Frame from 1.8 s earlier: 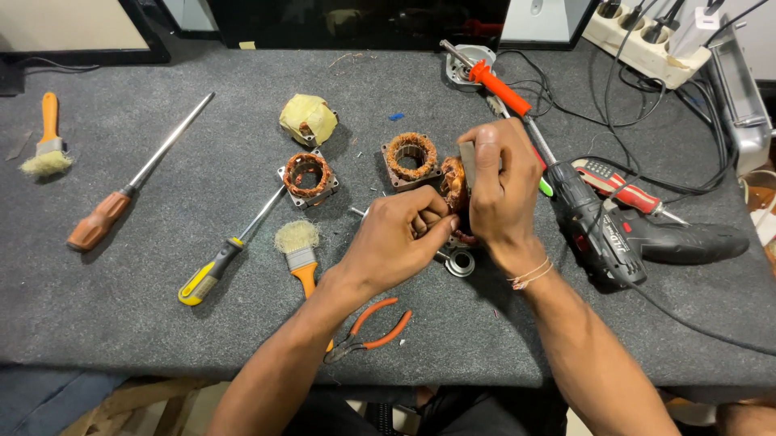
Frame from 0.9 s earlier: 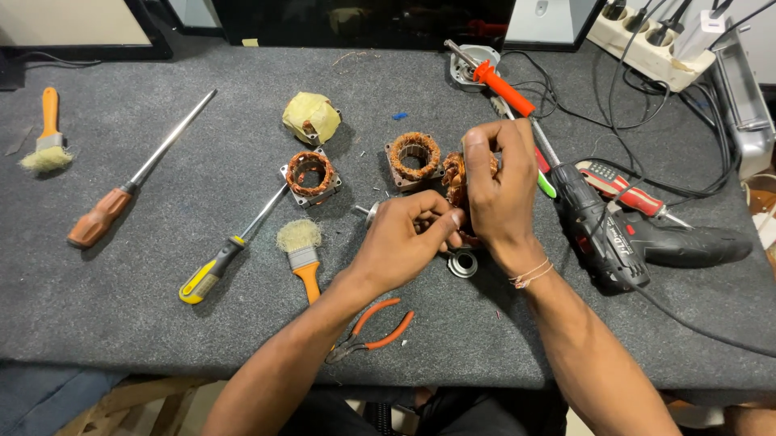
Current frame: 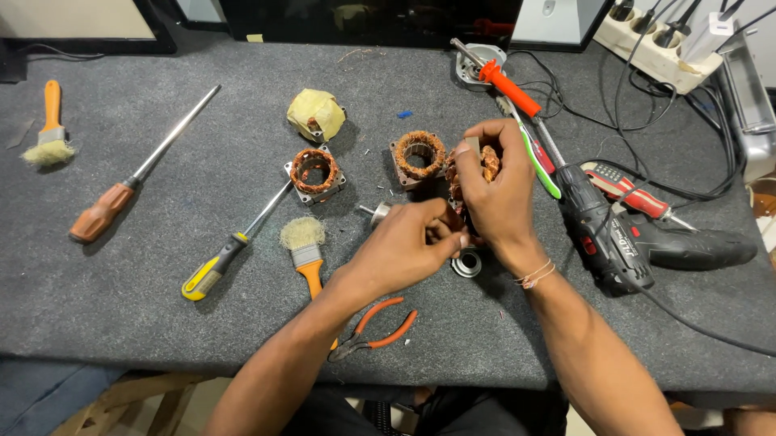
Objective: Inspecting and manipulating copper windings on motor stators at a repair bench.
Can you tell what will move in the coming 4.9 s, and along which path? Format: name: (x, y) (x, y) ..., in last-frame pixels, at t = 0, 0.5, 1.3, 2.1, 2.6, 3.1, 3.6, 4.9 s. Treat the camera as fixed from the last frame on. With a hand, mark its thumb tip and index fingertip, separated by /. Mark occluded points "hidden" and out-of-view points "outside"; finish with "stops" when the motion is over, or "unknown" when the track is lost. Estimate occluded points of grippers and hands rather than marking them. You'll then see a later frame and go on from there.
copper-wound motor stator: (474, 170) (469, 169) (462, 178) (465, 176) (463, 176) (469, 172) (465, 176) (454, 235)
metal rotor with copper wire wrapped on its shaft: (400, 223) (400, 220) (405, 224) (427, 227) (411, 232) (415, 232) (415, 222) hidden
left hand: (459, 238)/(460, 237) (443, 224)/(443, 221) (449, 221)/(436, 226) (455, 229)/(442, 227) (448, 229)/(441, 230) (445, 220)/(447, 223) (451, 212)/(458, 213) (434, 195)/(435, 217)
right hand: (466, 146)/(472, 132) (453, 157)/(452, 143) (444, 163)/(444, 151) (451, 159)/(447, 148) (448, 160)/(446, 149) (450, 156)/(448, 145) (491, 132)/(448, 149) (446, 180)/(442, 231)

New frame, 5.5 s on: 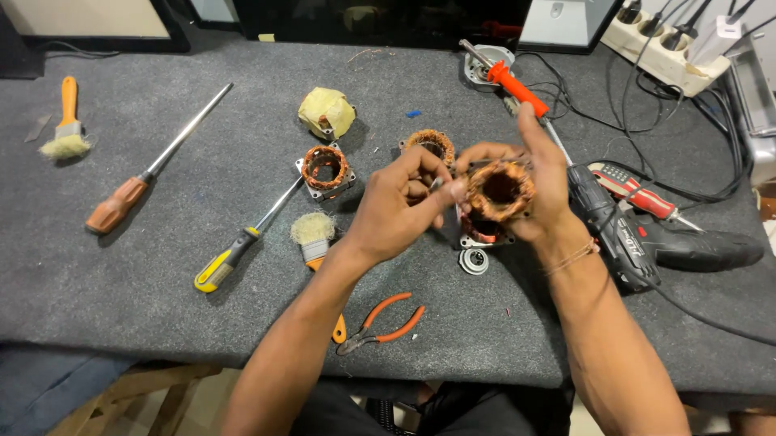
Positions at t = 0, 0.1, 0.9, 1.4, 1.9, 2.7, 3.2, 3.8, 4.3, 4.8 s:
copper-wound motor stator: (500, 190) (508, 184) (521, 163) (518, 162) (506, 171) (497, 166) (510, 158) (542, 147) (537, 147) (481, 172)
metal rotor with copper wire wrapped on its shaft: (422, 194) (422, 187) (450, 203) (461, 223) (467, 229) (470, 227) (473, 231) (493, 288) (493, 244) (479, 255)
left hand: (460, 190)/(450, 185) (453, 184)/(452, 187) (470, 199)/(468, 203) (478, 218)/(468, 218) (482, 226)/(472, 233) (495, 219)/(496, 241) (479, 222)/(486, 224) (514, 240)/(539, 269) (506, 244)/(513, 252) (505, 253)/(487, 261)
right hand: (531, 111)/(458, 167) (534, 113)/(469, 160) (567, 112)/(502, 136) (570, 121)/(508, 132) (562, 122)/(493, 141) (547, 130)/(496, 129) (574, 119)/(513, 127) (622, 108)/(538, 114) (608, 109)/(542, 115) (513, 139)/(470, 148)

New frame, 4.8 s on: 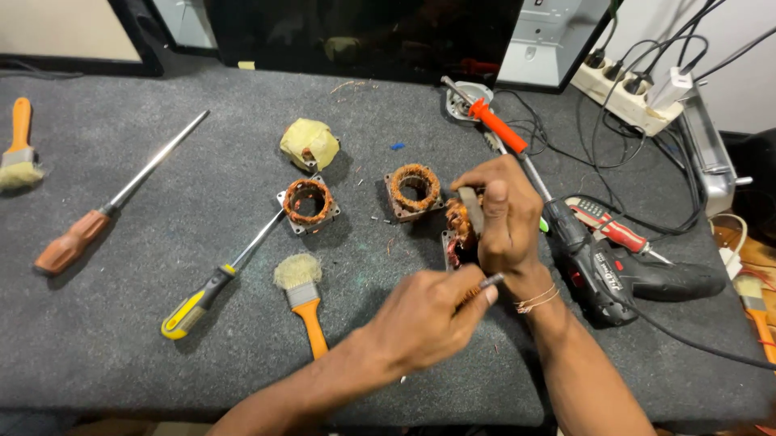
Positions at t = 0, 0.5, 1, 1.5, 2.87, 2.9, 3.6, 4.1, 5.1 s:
copper-wound motor stator: (467, 216) (455, 253) (437, 244) (459, 254) (518, 190) (517, 191) (476, 211) (446, 230) (478, 255)
metal rotor with copper wire wrapped on its shaft: (466, 297) (419, 255) (433, 274) (412, 235) (454, 275) (453, 275) (465, 295) (434, 275) (405, 267)
left hand: (492, 295)/(474, 302) (452, 255)/(435, 254) (475, 280)/(440, 298) (449, 238)/(430, 246) (473, 273)/(475, 279) (473, 273)/(473, 281) (481, 302)/(476, 293) (452, 261)/(451, 267) (446, 243)/(434, 255)
right hand: (499, 186)/(455, 189) (463, 202)/(421, 241) (465, 210)/(415, 226) (497, 181)/(429, 234) (565, 149)/(517, 157) (565, 147)/(516, 156) (531, 161)/(473, 174) (464, 184)/(420, 209) (488, 170)/(435, 235)

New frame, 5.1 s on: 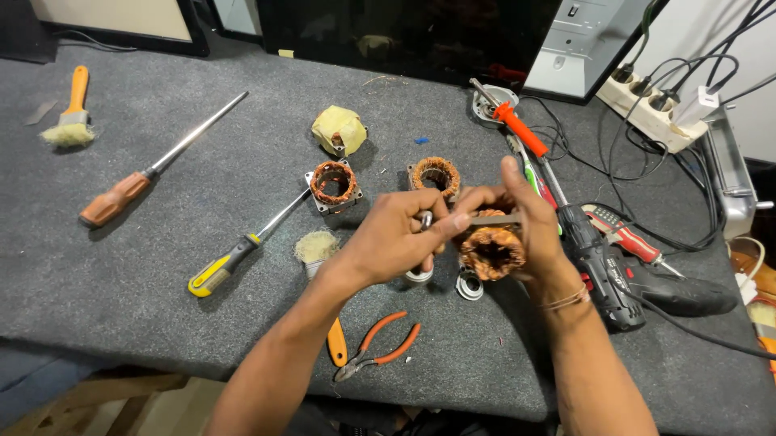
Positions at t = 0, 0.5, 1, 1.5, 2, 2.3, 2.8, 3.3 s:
copper-wound motor stator: (492, 243) (594, 184) (550, 194) (542, 193) (539, 201) (519, 209) (499, 217) (500, 215)
metal rotor with copper wire wrapped on its shaft: (422, 247) (433, 244) (444, 256) (441, 239) (445, 237) (435, 225) (446, 218) hidden
left hand: (463, 228)/(451, 239) (477, 240)/(479, 250) (480, 257)/(476, 268) (465, 237)/(451, 255) (464, 236)/(449, 250) (448, 229)/(450, 209) (463, 220)/(478, 187) (491, 258)/(483, 259)
right hand: (510, 163)/(453, 222) (609, 148)/(577, 142) (571, 150)/(534, 155) (575, 141)/(527, 156) (571, 145)/(524, 161) (559, 150)/(505, 169) (536, 154)/(480, 175) (532, 155)/(481, 177)

